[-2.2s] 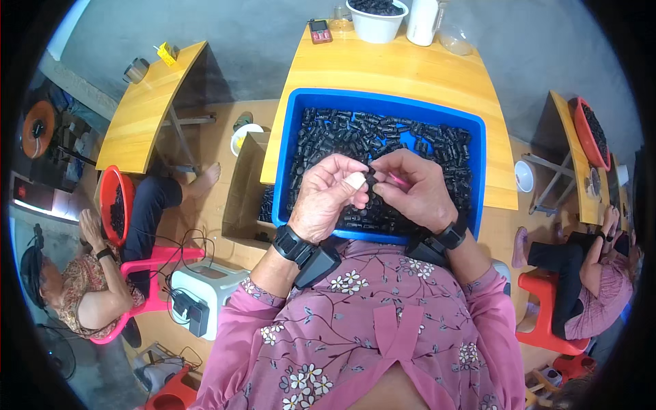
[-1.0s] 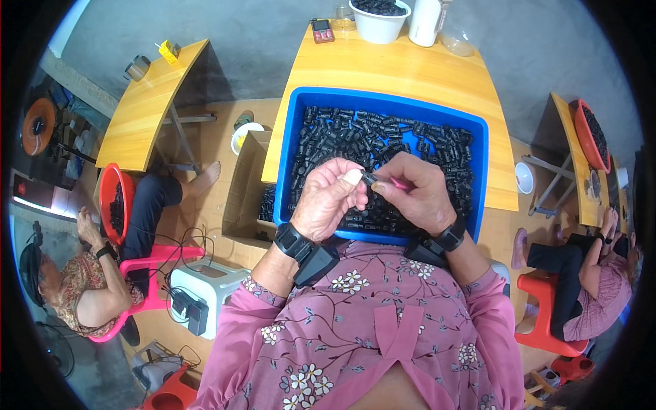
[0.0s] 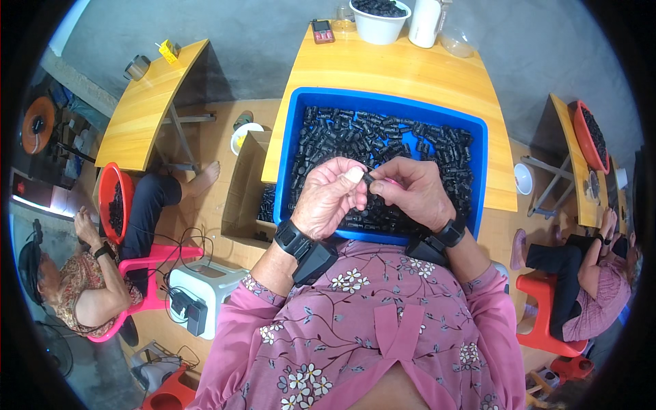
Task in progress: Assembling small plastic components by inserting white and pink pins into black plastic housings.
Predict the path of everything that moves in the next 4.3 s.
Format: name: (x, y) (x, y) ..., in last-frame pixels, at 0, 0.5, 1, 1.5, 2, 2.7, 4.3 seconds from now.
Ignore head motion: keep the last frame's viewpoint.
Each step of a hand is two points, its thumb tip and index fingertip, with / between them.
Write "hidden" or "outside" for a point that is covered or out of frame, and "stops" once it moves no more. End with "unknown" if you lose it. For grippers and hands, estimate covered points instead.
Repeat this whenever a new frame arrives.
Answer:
small pink-handled knife: (383, 179) (386, 180) (373, 176) (367, 179) stops
black plastic connector: (368, 179) (367, 174) (360, 168) stops

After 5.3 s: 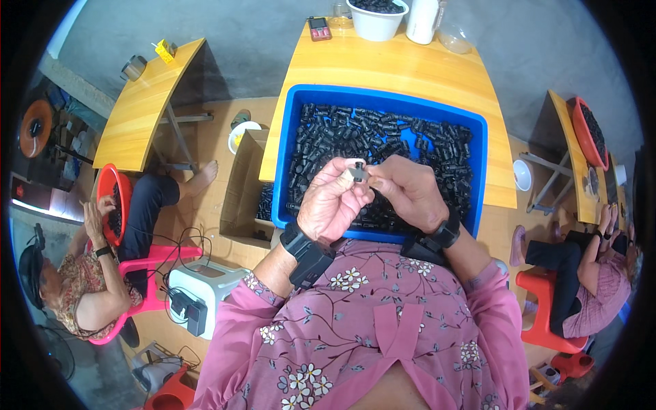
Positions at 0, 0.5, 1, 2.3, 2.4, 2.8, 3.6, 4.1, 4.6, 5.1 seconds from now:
small pink-handled knife: (366, 175) (364, 175) (363, 177) (369, 173) (377, 162) (384, 177) (381, 175) (380, 169) (396, 165) (398, 159)
black plastic connector: (359, 171) (356, 169) (358, 170) (355, 171) (356, 172) (365, 177) (239, 165) hidden hidden hidden
left hand: (350, 169)/(354, 163) (348, 168)/(355, 161) (349, 169)/(353, 161) (347, 167)/(354, 162) (347, 169)/(357, 163) (355, 168)/(359, 167) (228, 161)/(227, 156) (247, 148)/(243, 140) (368, 174)/(367, 166) (361, 172)/(366, 170)
right hand: (376, 179)/(370, 170) (374, 180)/(370, 171) (374, 182)/(368, 173) (380, 176)/(375, 168) (384, 168)/(380, 159) (368, 184)/(370, 174) (387, 177)/(380, 171) (382, 174)/(381, 166) (382, 170)/(377, 163) (383, 169)/(378, 158)

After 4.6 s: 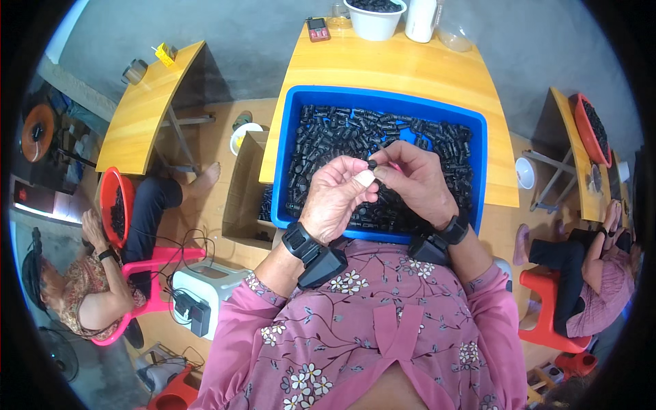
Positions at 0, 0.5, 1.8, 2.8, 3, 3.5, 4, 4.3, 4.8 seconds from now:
small pink-handled knife: (395, 165) (397, 159) (368, 171) (366, 173) (367, 172) (374, 161) (365, 173) (366, 172) (379, 159)
black plastic connector: (373, 168) (371, 171) (360, 165) stops
left hand: (366, 174)/(365, 166) (359, 172)/(364, 170) (350, 170)/(355, 162) stops

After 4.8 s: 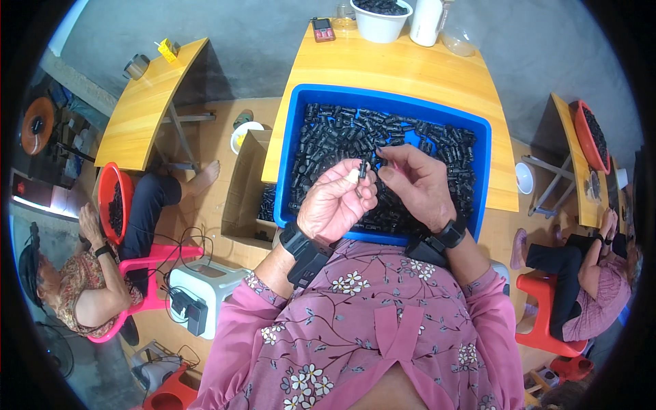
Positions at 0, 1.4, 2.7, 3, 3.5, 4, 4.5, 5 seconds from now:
small pink-handled knife: (383, 161) (398, 157) (400, 172) (401, 172) (391, 174) (388, 177) (383, 168) (386, 166)
black plastic connector: (363, 169) (340, 160) hidden hidden hidden hidden hidden hidden
left hand: (352, 170)/(360, 165) (326, 160)/(331, 153) (367, 177)/(366, 166) (362, 176)/(363, 163) (365, 177)/(367, 164) (358, 168)/(360, 169) (363, 172)/(366, 161) (364, 173)/(367, 165)
right hand: (383, 172)/(382, 155) (392, 162)/(393, 152) (385, 178)/(383, 161) (384, 179)/(385, 164) (378, 181)/(381, 172) stops

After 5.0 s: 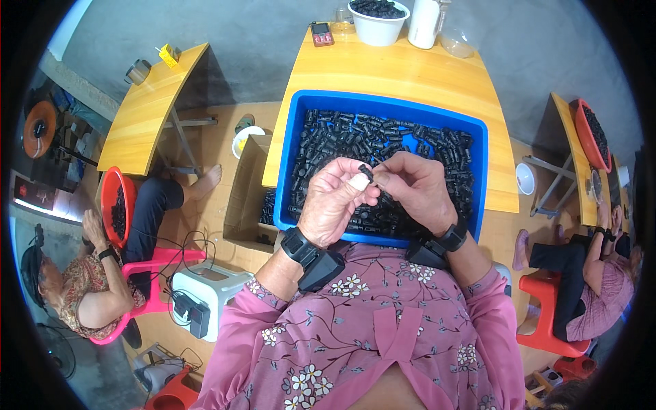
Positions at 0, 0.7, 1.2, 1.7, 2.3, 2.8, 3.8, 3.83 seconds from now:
small pink-handled knife: (383, 169) (379, 170) (371, 180) (367, 176) (370, 172) (376, 166) (383, 171) (388, 170)

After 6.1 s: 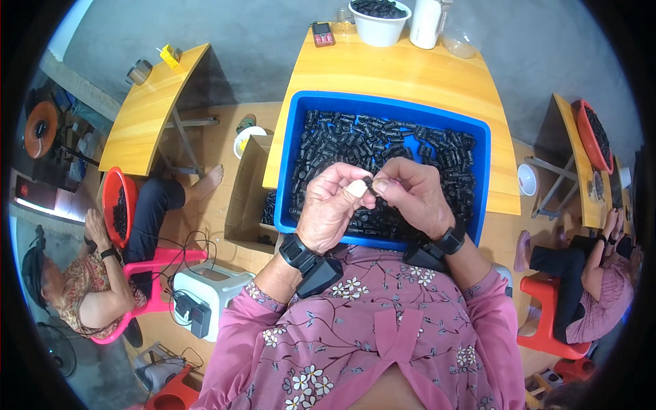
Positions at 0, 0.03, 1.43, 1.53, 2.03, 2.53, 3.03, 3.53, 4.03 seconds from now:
small pink-handled knife: (387, 181) (388, 181) (365, 184) stops
black plastic connector: (370, 186) (370, 185) (358, 177) (358, 177) (358, 177) (359, 180) (358, 186) (357, 178) (358, 179)
right hand: (378, 185)/(381, 188) (379, 185)/(381, 188) (373, 188)/(371, 181) stops

